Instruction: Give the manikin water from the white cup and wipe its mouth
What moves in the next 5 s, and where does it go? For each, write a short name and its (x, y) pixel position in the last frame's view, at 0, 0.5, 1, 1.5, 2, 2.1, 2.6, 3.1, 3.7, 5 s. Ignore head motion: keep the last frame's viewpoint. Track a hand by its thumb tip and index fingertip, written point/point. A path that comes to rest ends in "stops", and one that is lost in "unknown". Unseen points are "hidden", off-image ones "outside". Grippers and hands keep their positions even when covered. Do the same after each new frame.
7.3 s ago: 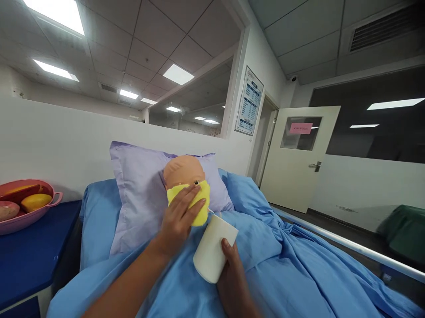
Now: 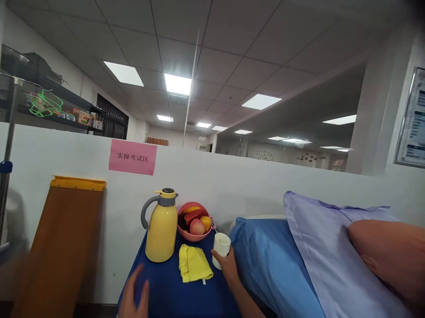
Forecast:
white cup with straw: (221, 250) (206, 275) outside outside hidden hidden hidden hidden hidden hidden
yellow thermos jug: (161, 228) (161, 231) (120, 257) outside outside outside hidden hidden hidden hidden
left hand: (150, 282)/(143, 263) (155, 204)/(152, 213) (144, 193)/(140, 195) (149, 206)/(191, 197) (194, 225)/(223, 235) (198, 236)/(225, 243) (207, 256)/(225, 267) (228, 272)/(251, 297) (252, 309)/outside outside
right hand: (213, 249)/(223, 243) (200, 270)/(206, 256) outside/(194, 285) outside unknown

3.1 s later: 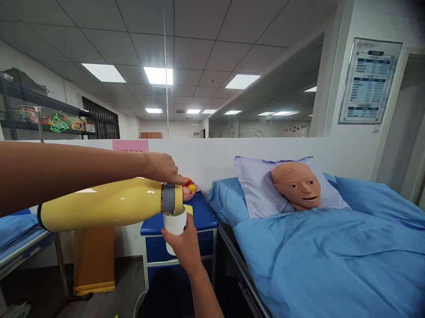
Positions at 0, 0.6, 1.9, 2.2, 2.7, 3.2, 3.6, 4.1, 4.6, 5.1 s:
white cup with straw: (175, 230) (173, 231) (176, 234) (176, 234) (174, 235) (189, 235) (197, 233) (203, 232) (210, 232) (217, 231)
yellow thermos jug: (110, 204) (112, 201) (122, 198) (122, 197) (118, 200) (141, 205) (160, 188) (161, 190) (163, 189) (166, 190)
left hand: (166, 173)/(177, 182) (173, 180)/(179, 187) (182, 185)/(187, 190) (181, 181)/(188, 189) (176, 180)/(185, 192) (153, 171)/(164, 168) (148, 172)/(147, 168) (150, 176)/(151, 174) (151, 186)/(147, 185) (189, 214)/(187, 208)
right hand: (164, 230)/(176, 217) (162, 232)/(175, 216) (165, 231)/(177, 217) (165, 231)/(177, 217) (163, 233)/(175, 218) (182, 235)/(190, 226) (193, 233)/(199, 231) unknown

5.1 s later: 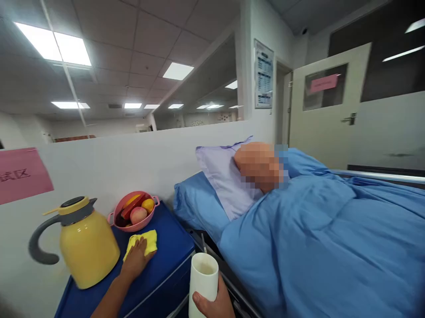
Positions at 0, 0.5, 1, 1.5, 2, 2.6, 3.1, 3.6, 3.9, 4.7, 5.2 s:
white cup with straw: (203, 284) (262, 257) (321, 203) (309, 201) (307, 202) (302, 198) (308, 200) stops
yellow cloth: (142, 244) (215, 244) (265, 206) (268, 204) (270, 204) (268, 206) (269, 208) stops
left hand: (152, 250)/(146, 239) (213, 231)/(211, 227) (250, 197)/(252, 195) (253, 202)/(262, 196) (271, 206)/(259, 200) (269, 207)/(256, 201) (269, 208)/(257, 203) (269, 209)/(256, 205) (270, 209)/(257, 204) stops
right hand: (193, 288)/(200, 264) (254, 262)/(250, 236) (311, 197)/(308, 191) (301, 195)/(300, 194) (298, 199)/(298, 194) (297, 190)/(288, 189) (306, 197)/(291, 193) stops

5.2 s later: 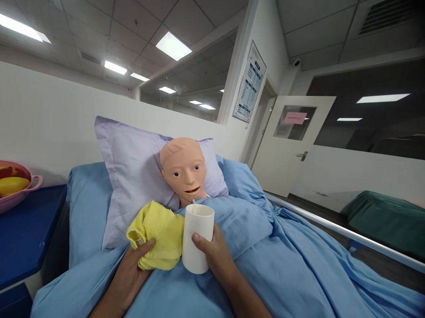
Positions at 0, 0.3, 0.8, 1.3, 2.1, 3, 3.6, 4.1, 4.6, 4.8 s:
white cup with straw: (198, 238) (198, 239) (198, 239) (201, 239) (216, 230) (212, 232) stops
yellow cloth: (157, 235) (156, 235) (156, 235) (154, 235) (189, 202) (188, 192) (182, 207) (187, 203) (190, 187) (186, 198)
left hand: (156, 237)/(156, 221) (156, 237)/(155, 221) (157, 236)/(155, 221) (157, 232)/(152, 220) (196, 215)/(202, 209) (195, 207)/(209, 202) (190, 219)/(200, 214) (198, 217)/(204, 208) (192, 202)/(208, 198) (199, 210)/(206, 203)
right hand: (192, 234)/(192, 218) (191, 234)/(192, 218) (191, 234)/(191, 218) (195, 236)/(197, 219) (214, 221)/(216, 210) (211, 223)/(212, 208) stops

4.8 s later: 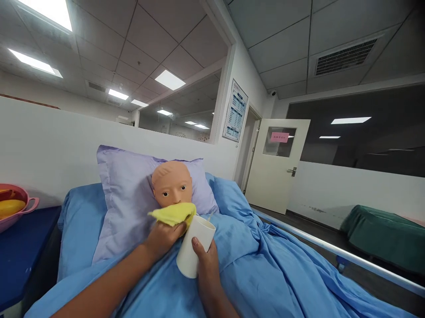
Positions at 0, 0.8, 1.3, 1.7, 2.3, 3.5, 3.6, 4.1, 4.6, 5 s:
white cup with straw: (195, 246) (195, 247) (194, 247) (194, 246) (184, 254) (180, 255) (182, 254) (182, 253) (178, 257) (178, 258)
yellow cloth: (173, 215) (176, 213) (178, 212) (170, 223) (142, 243) (143, 247) stops
right hand: (193, 236)/(196, 227) (194, 236)/(196, 228) (192, 236)/(196, 227) (192, 237)/(195, 228) (177, 250)/(181, 237) (175, 245)/(178, 235) (175, 245)/(178, 236) (178, 241)/(179, 234) (169, 252)/(175, 236) (169, 254)/(174, 236)

